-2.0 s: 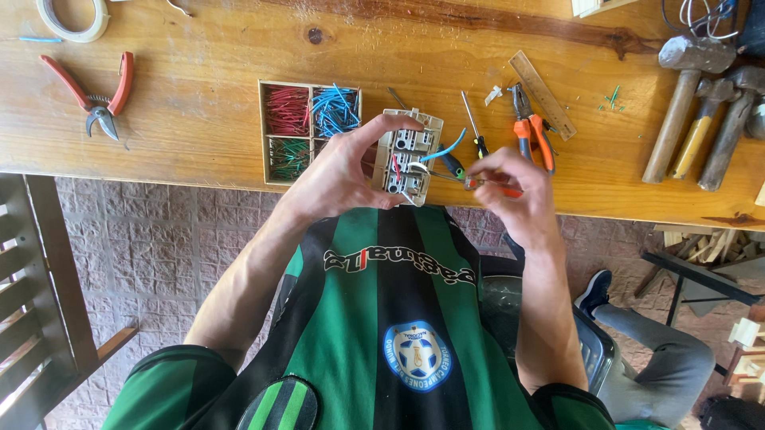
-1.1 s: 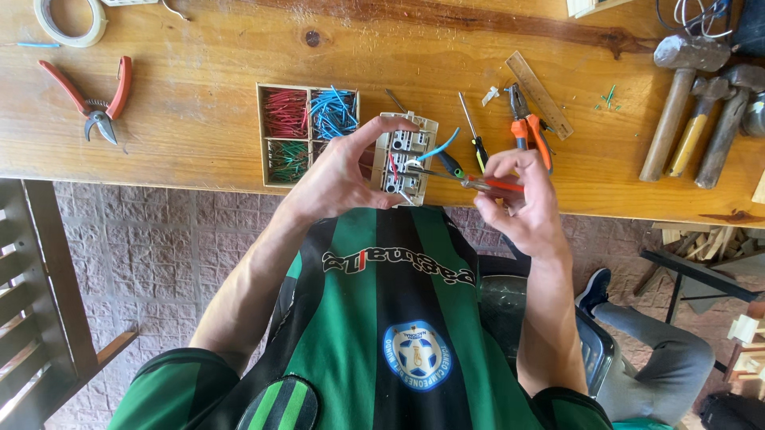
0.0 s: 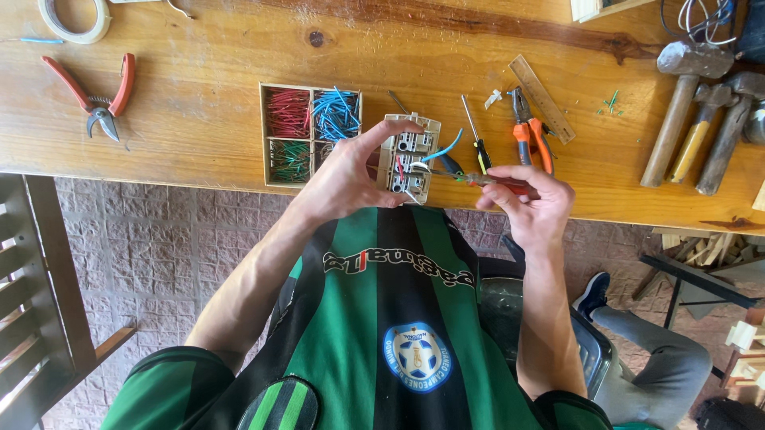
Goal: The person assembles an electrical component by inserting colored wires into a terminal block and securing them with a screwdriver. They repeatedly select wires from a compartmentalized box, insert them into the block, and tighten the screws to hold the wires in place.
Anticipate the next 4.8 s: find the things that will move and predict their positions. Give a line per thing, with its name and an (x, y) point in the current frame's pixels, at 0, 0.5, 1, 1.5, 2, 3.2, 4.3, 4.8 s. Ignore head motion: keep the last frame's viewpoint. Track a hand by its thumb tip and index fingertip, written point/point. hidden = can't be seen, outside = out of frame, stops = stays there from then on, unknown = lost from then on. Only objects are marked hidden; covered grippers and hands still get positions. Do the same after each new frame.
white terminal block with wires: (409, 159) (412, 163) (416, 164) (416, 158) (401, 138) (403, 164) (406, 166) (410, 172)
red-handled screwdriver: (476, 179) (474, 179) (476, 183) (470, 189) (457, 152) (443, 135) (445, 133) (478, 148)
left hand: (410, 208)/(419, 129) (415, 211)/(421, 135) (417, 214)/(427, 138) (415, 207)/(431, 129) (408, 172)/(398, 116) (413, 189)/(401, 146) (388, 186)/(393, 136) (404, 194)/(381, 162)
right hand: (482, 189)/(491, 171) (476, 193)/(502, 157) (485, 182)/(481, 182) (478, 170)/(478, 221) (463, 160)/(467, 154) (454, 149)/(457, 143) (448, 150)/(456, 133) (476, 157)/(474, 149)

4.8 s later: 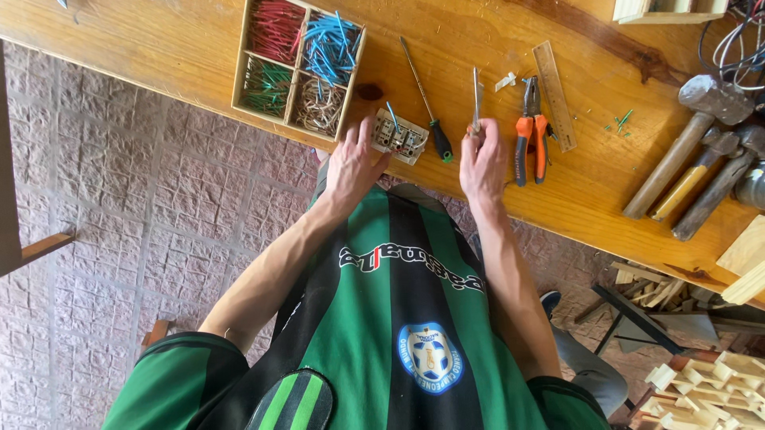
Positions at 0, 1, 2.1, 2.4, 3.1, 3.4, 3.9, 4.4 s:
white terminal block with wires: (399, 137) (405, 143) (417, 139) stops
red-handled screwdriver: (477, 129) (497, 135) (433, 187) (430, 188) (431, 189) (429, 190) stops
left hand: (387, 160)/(371, 118) (393, 165)/(384, 127) (408, 166)/(397, 133) (407, 167)/(395, 135) (408, 167)/(394, 142) (406, 169)/(393, 142) stops
right hand: (472, 138)/(472, 130) (476, 135)/(483, 137) (430, 198)/(430, 190) (429, 196)/(428, 190) (437, 191)/(430, 185) (418, 203)/(432, 183) (417, 201)/(425, 193) (428, 194)/(420, 193)

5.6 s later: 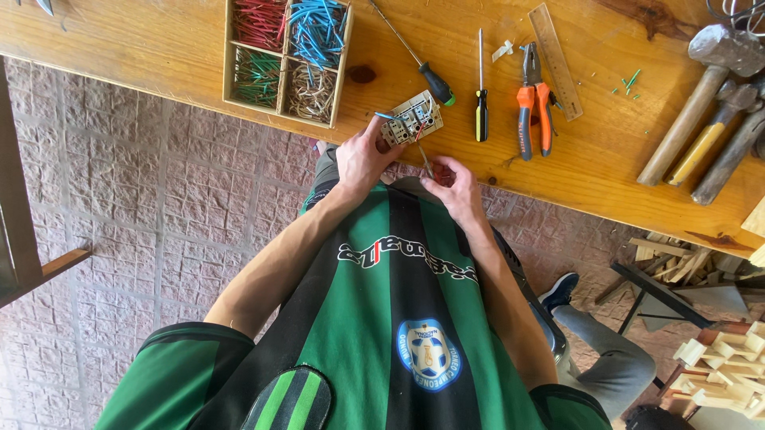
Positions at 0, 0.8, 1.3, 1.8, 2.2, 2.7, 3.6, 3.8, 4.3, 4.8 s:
white terminal block with wires: (411, 119) (410, 115) (410, 115) (408, 113) (404, 109) stops
red-handled screwdriver: (429, 168) (433, 154) (434, 156) (435, 154) (461, 145) (448, 131) stops
left hand: (403, 150)/(391, 114) (408, 146)/(387, 121) (409, 146)/(385, 125) (410, 143)/(383, 123) (400, 147)/(375, 110) (321, 136)/(315, 124) (261, 27)/(256, 16) (240, 8)/outside outside (248, 21)/(237, 8)
right hand: (421, 182)/(432, 160) (424, 169)/(438, 149) (433, 168)/(437, 147) (436, 168)/(440, 141) (458, 158)/(462, 138) (447, 146)/(449, 134) (462, 183)/(464, 168) (462, 183)/(466, 170) (460, 185)/(466, 173) (464, 179)/(468, 166)

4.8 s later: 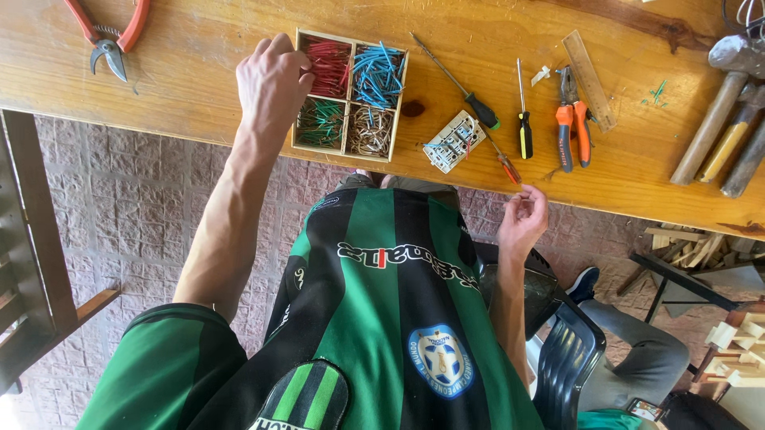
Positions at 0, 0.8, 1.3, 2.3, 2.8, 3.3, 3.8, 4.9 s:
short red wire: hidden hidden (308, 81) (303, 90) (416, 150) (421, 160) (423, 166) (449, 210)
left hand: (314, 75)/(306, 65) (307, 72)/(303, 77) (304, 84)/(303, 79) (303, 99)/(310, 80) (407, 153)/(413, 144) (412, 161)/(405, 153) (412, 163)/(407, 164) (438, 208)/(434, 210)
right hand: (518, 200)/(523, 187) (518, 192)/(522, 180) (520, 187)/(525, 175) (520, 185)/(521, 176) (423, 156)/(423, 145) (427, 168)/(426, 158) (420, 173)/(423, 163) (447, 212)/(447, 209)

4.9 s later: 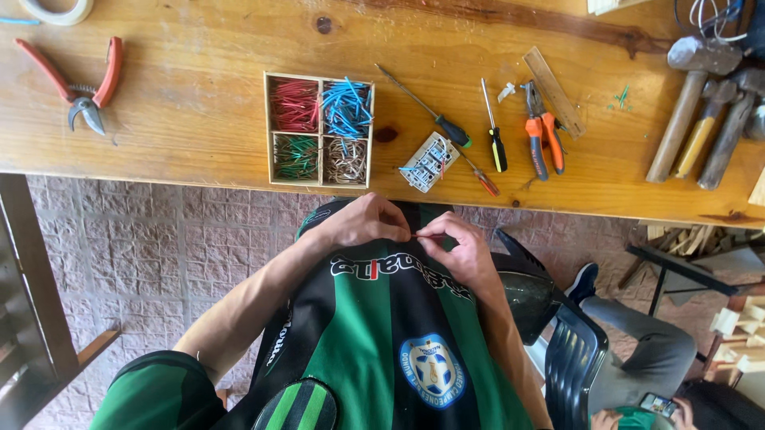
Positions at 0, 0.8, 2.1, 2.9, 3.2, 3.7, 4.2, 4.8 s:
short red wire: (421, 235) (437, 233) (443, 216) (449, 173) (448, 171) (445, 169) (439, 174) (438, 173)
left hand: (410, 235)/(407, 236) (421, 233)/(420, 230) (426, 211)/(426, 209) (408, 210)/(410, 202) (409, 214)/(410, 202) (411, 211)/(413, 201) (411, 210)/(412, 201) (410, 202)/(408, 180)
right hand: (419, 238)/(419, 235) (426, 233)/(427, 226) (447, 219)/(450, 214) (450, 175)/(451, 175) (450, 173)/(451, 173) (443, 172)/(448, 174) (436, 178)/(441, 178) (488, 180)/(498, 167)

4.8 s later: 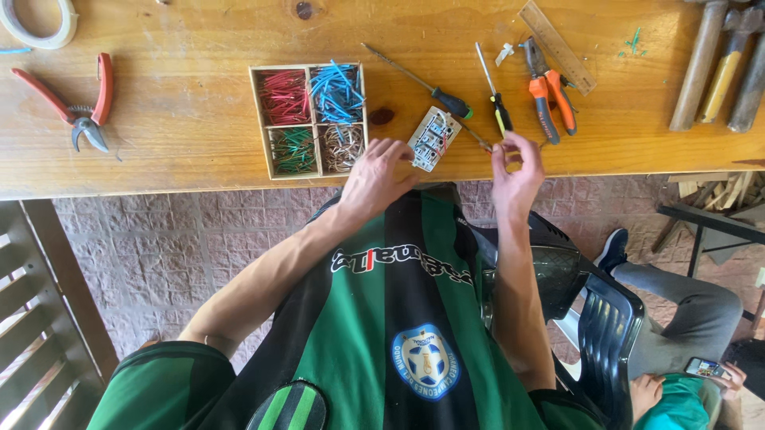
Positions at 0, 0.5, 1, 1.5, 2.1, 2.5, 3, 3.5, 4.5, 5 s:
red-handled screwdriver: (485, 145) (487, 147) (477, 181) (470, 172) (474, 164) (474, 167) (472, 165) (473, 169) (472, 178) (485, 167)
left hand: (417, 180)/(412, 157) (410, 167)/(431, 109) (430, 167)/(425, 123) (431, 166)/(427, 131) (431, 162)/(427, 130) (430, 162)/(427, 127) (435, 164)/(427, 102) (434, 163)/(426, 102) (434, 158)/(429, 105) (432, 155)/(426, 103)
right hand: (497, 147)/(506, 133) (483, 153)/(491, 144) (479, 187)/(478, 174) (470, 175)/(470, 163) (474, 166)/(477, 160) (471, 175)/(481, 161) (470, 176)/(481, 161) (481, 169)/(480, 169) (486, 177)/(472, 191) (495, 182)/(496, 178)

